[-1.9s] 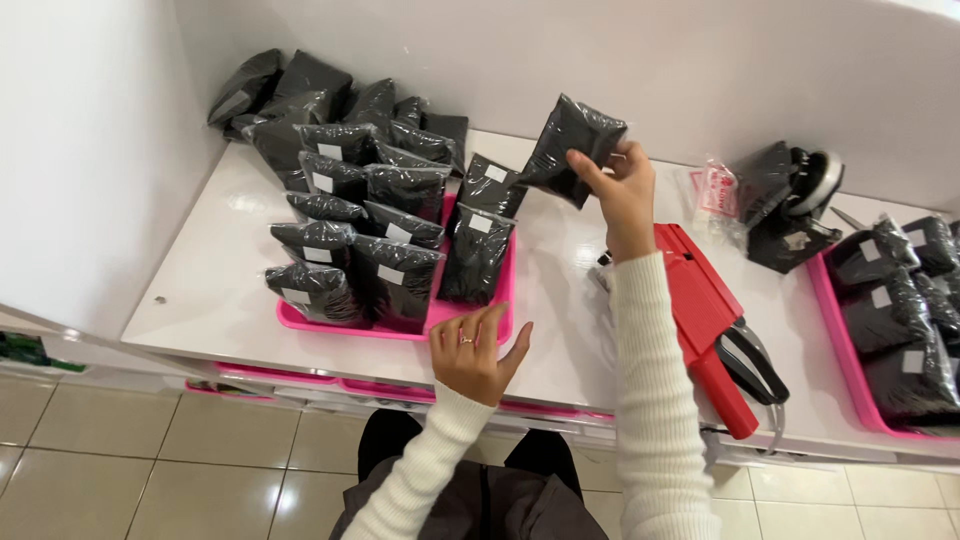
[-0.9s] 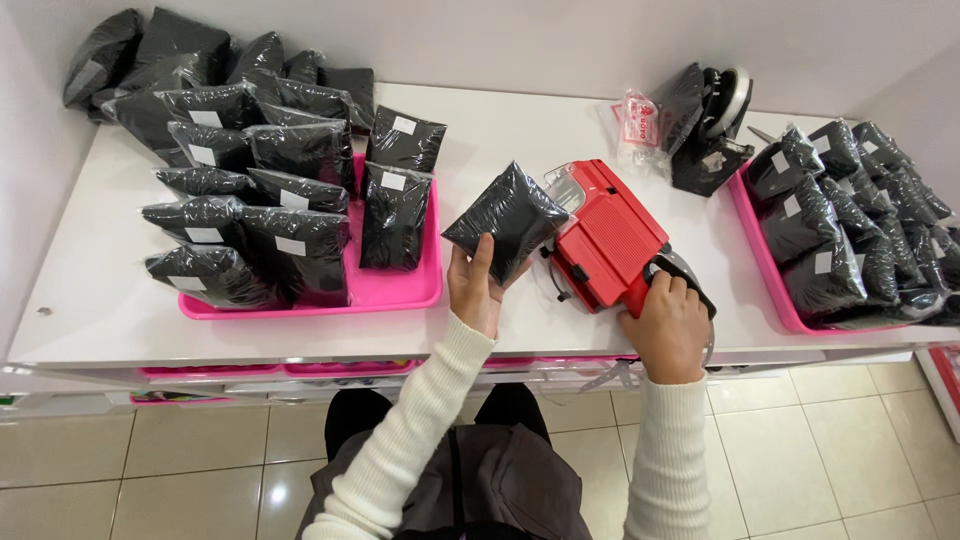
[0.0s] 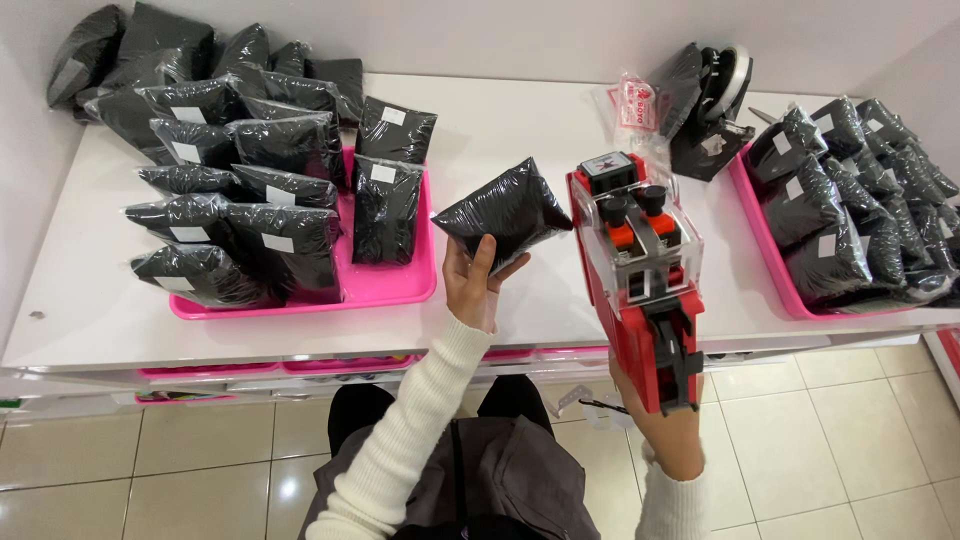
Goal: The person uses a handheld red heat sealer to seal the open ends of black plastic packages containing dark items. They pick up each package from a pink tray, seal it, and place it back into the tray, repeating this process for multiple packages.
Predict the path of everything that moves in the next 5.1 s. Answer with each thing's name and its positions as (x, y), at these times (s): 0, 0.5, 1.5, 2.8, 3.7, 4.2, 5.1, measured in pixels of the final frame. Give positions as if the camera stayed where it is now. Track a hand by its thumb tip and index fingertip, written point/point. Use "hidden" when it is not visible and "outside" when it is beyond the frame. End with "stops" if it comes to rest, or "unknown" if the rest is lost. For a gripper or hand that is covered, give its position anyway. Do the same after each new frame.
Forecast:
red handheld sealer (label gun): (642, 278) (632, 298) (630, 240) (589, 224) stops
black plastic package: (502, 214) (491, 214) (496, 236) (378, 220) (385, 248) hidden hidden
black plastic package with white label: (396, 131) (396, 131) (396, 131) (396, 131) (376, 159) (354, 179) (364, 158)
left hand: (488, 239)/(479, 219) (489, 238)/(477, 215) (494, 263)/(464, 247) (440, 294)/(395, 269) (421, 280)/(374, 239) (457, 235)/(413, 155) (416, 197)/(402, 155)
right hand: (610, 357)/(643, 321) (603, 392)/(618, 357) (637, 308)/(671, 281) (378, 249)/(414, 218) (400, 163)/(387, 146) (431, 135)/(389, 166) (368, 104)/(366, 103)

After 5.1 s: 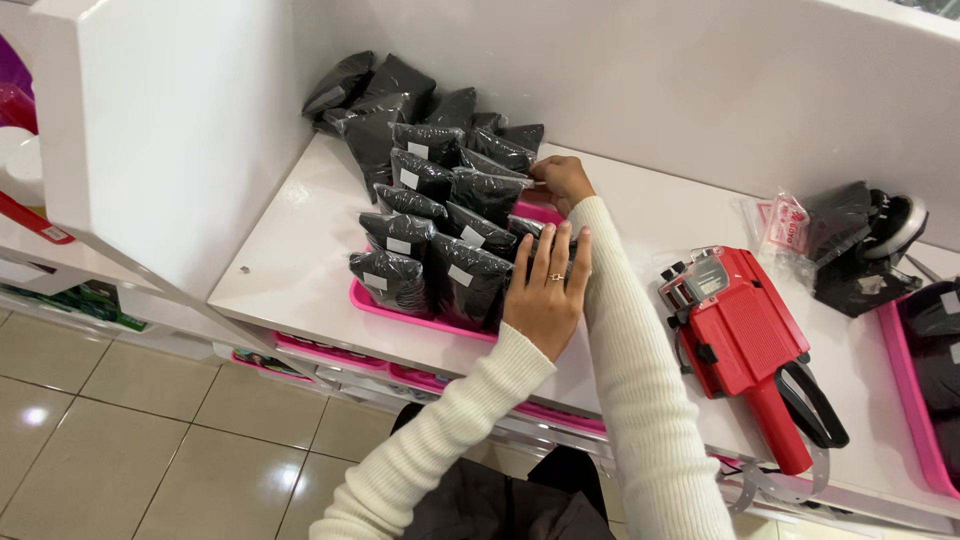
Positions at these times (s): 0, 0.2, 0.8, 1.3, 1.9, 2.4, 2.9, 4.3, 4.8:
red handheld sealer (label gun): (738, 330) (738, 330) (738, 330) (735, 326) (849, 394) (781, 419) (752, 413) (749, 341) (759, 342)
black plastic package: (522, 141) (571, 149) (724, 269) (667, 318) (658, 309) (652, 306) (647, 304) (670, 322) (705, 251)
left hand: (587, 268)/(588, 231) (614, 274)/(583, 220) (719, 327)/(657, 231) (648, 337)/(633, 305) (636, 313)/(627, 295) (633, 311)/(627, 295) (635, 313)/(629, 298) (654, 363)/(633, 311) (622, 304)/(594, 239)
right hand: (530, 168)/(527, 167) (579, 168)/(579, 169) (736, 316)/(734, 314) (734, 417)/(780, 387) (790, 473)/(797, 447) (708, 463)/(707, 487) (703, 475)/(702, 447) (742, 428)/(803, 391) (700, 276)/(709, 257)

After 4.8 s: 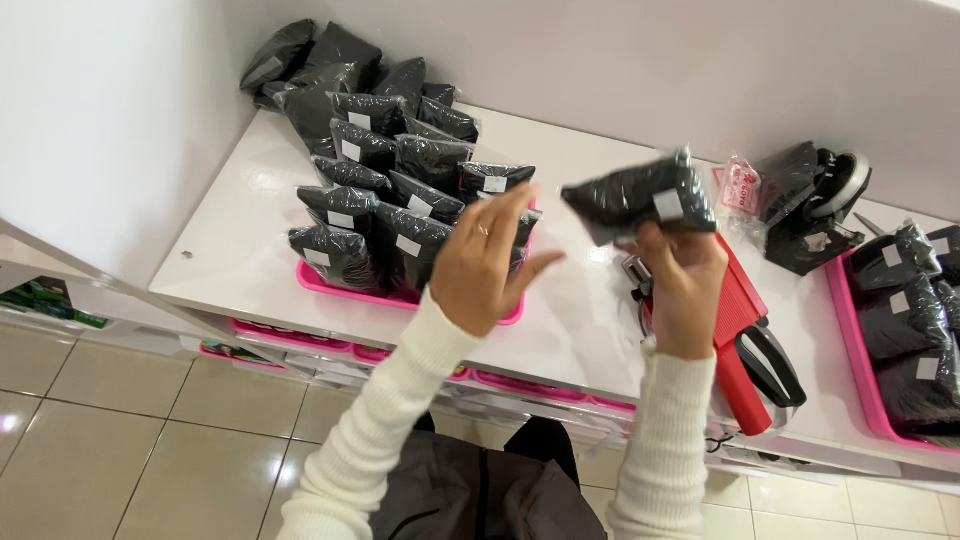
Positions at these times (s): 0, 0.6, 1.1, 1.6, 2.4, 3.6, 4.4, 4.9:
red handheld sealer (label gun): (732, 307) (732, 307) (732, 307) (732, 307) (732, 307) (732, 307) (702, 292) (806, 330)
black plastic package: (642, 198) (509, 190) hidden hidden hidden (509, 172) stops
black plastic package: (438, 93) (438, 93) (438, 93) (438, 93) (460, 98) (657, 301) (625, 256) (612, 250)
left hand: (564, 255)/(535, 192) (539, 210)/(511, 159) (542, 210)/(504, 173) (542, 207)/(501, 174) (541, 192)/(500, 166) (643, 302)/(635, 259) (613, 274)/(586, 239) (593, 254)/(590, 235)
right hand: (642, 227)/(652, 208) (519, 217)/(503, 206) (484, 136)/(478, 121) (464, 154)/(457, 143) (467, 126)/(468, 128) (714, 286)/(700, 298) (704, 368)/(743, 357) (731, 391)/(720, 421)

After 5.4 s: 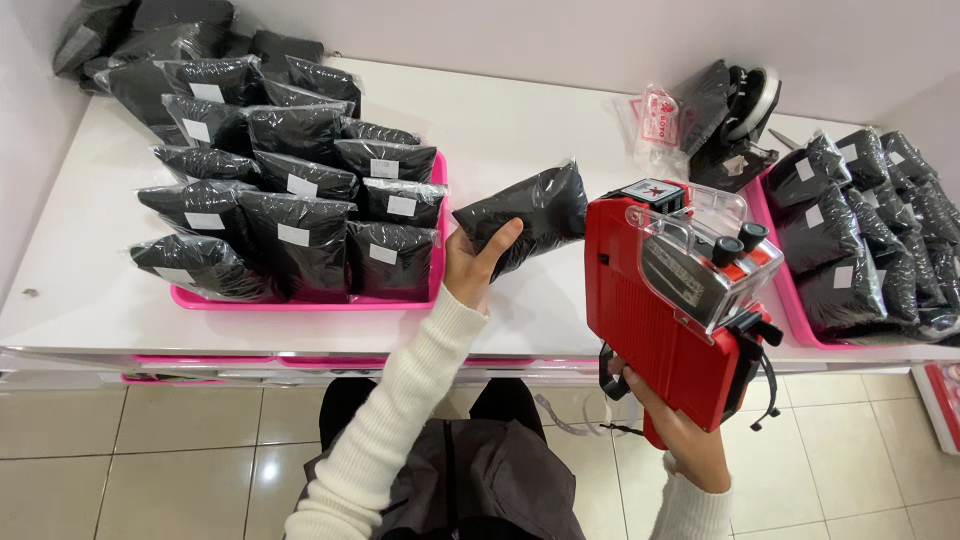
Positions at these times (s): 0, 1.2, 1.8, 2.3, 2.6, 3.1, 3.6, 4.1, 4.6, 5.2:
red handheld sealer (label gun): (675, 300) (632, 243) stops
black plastic package: (523, 216) (538, 224) (554, 266) (512, 101) (470, 108) (403, 119) (417, 119) (400, 109) stops
black plastic package: (141, 93) (141, 93) (141, 93) (141, 93) (141, 93) (141, 93) (141, 93) (141, 93) (141, 93) (163, 91)
left hand: (517, 223)/(512, 214) (525, 257)/(505, 205) (550, 306)/(521, 248) (441, 116)/(397, 147) (410, 126)/(392, 166) (380, 111)/(373, 92) (414, 128)/(406, 96) (350, 113)/(349, 94) (178, 180)/(202, 189) (188, 67)/(161, 78)
right hand: (630, 369)/(629, 344) (634, 312)/(678, 285) (573, 287)/(583, 248) (511, 118)/(539, 110) (465, 132)/(497, 109) (410, 154)/(410, 107) (428, 178)/(423, 118) (459, 159)/(450, 132) (441, 175)/(445, 154) (454, 179)/(448, 156)

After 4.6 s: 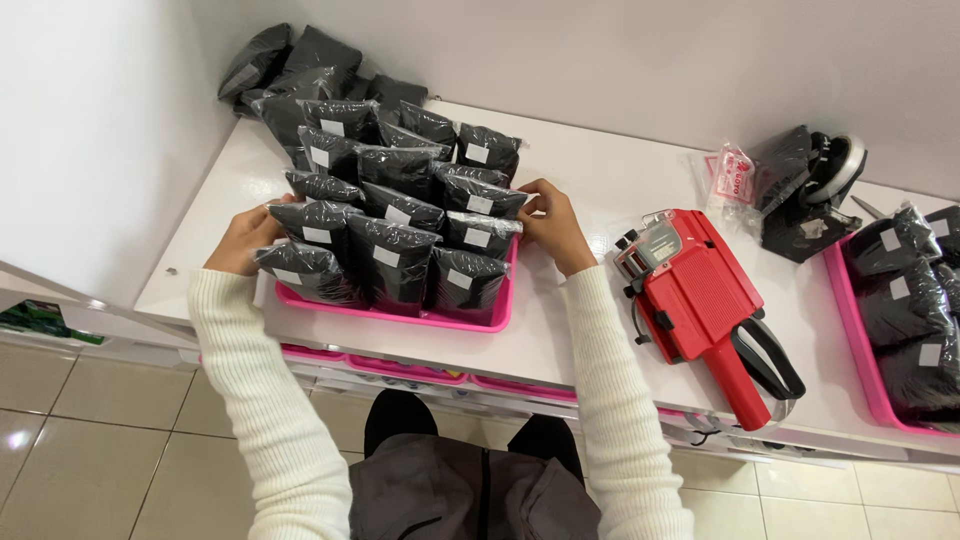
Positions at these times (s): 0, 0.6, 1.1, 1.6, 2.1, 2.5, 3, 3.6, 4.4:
red handheld sealer (label gun): (690, 293) (690, 293) (690, 293) (690, 293) (690, 293) (690, 288) (785, 373) (715, 378) (707, 377)
black plastic package: (281, 120) (291, 123) (195, 80) (573, 306) (602, 286) (600, 292) (603, 295) (588, 280) (578, 280)
left hand: (295, 197)/(310, 206) (313, 105)/(289, 112) (159, 61)/(135, 83) (566, 294)/(543, 270) (588, 288)/(576, 266) (585, 290)/(583, 275) (598, 309)/(581, 275) (588, 301)/(565, 269) (571, 304)/(541, 267)
right hand: (512, 213)/(517, 195) (524, 218)/(520, 196) (529, 204)/(529, 200) (612, 305)/(613, 236) (716, 313)/(739, 287) (694, 368)/(736, 346) (719, 431)/(713, 427) (676, 450)/(678, 418) (707, 472)/(724, 462)

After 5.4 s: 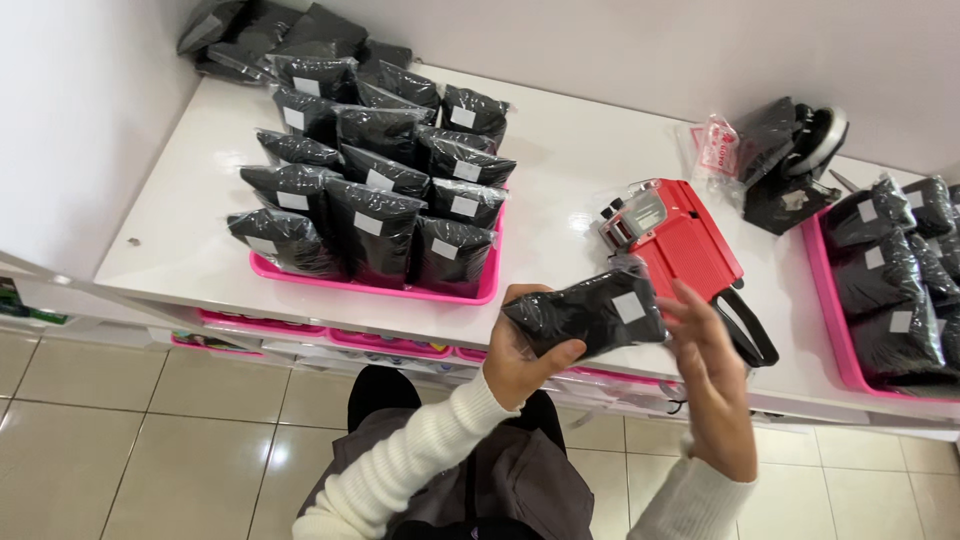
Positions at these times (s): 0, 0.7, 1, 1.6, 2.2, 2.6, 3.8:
black plastic package: (588, 315) (573, 255) (596, 232) (536, 97) (500, 121) (486, 108) (486, 108)
left hand: (584, 352)/(551, 300) (477, 257)/(478, 198) (496, 118)/(486, 90) (491, 131)/(487, 106) (484, 129)/(475, 107) (467, 148)/(461, 121) (524, 271)/(539, 243)
right hand: (687, 345)/(677, 286) (587, 287)/(618, 238) (595, 252)/(633, 243) (540, 118)/(562, 95) (506, 146)/(484, 136) (521, 113)/(501, 126) (535, 105)/(509, 131)

